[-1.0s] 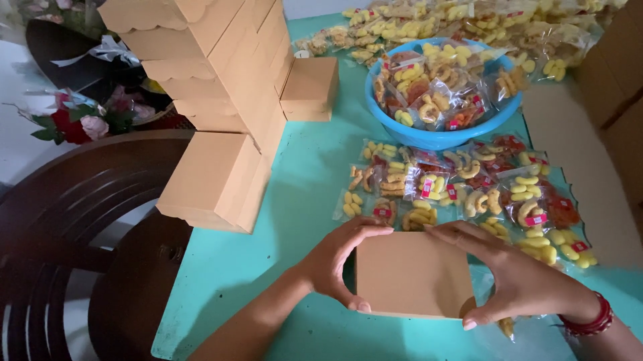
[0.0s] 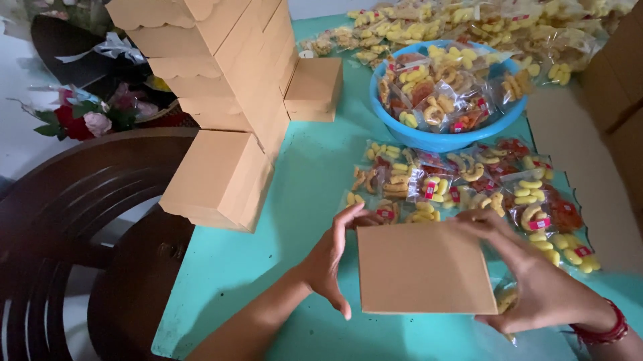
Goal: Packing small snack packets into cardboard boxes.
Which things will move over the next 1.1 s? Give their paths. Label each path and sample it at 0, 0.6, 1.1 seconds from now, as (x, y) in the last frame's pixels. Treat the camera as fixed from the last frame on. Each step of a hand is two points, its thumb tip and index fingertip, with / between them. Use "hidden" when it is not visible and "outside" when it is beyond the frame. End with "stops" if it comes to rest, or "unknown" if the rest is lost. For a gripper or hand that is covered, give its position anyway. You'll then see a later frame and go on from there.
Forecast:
closed brown cardboard box: (424, 268) (434, 258) (358, 169)
left hand: (347, 315)/(362, 204) (374, 313)/(375, 213) (348, 235)/(286, 170)
right hand: (475, 320)/(451, 224) (478, 302)/(460, 214) (482, 287)/(466, 195)

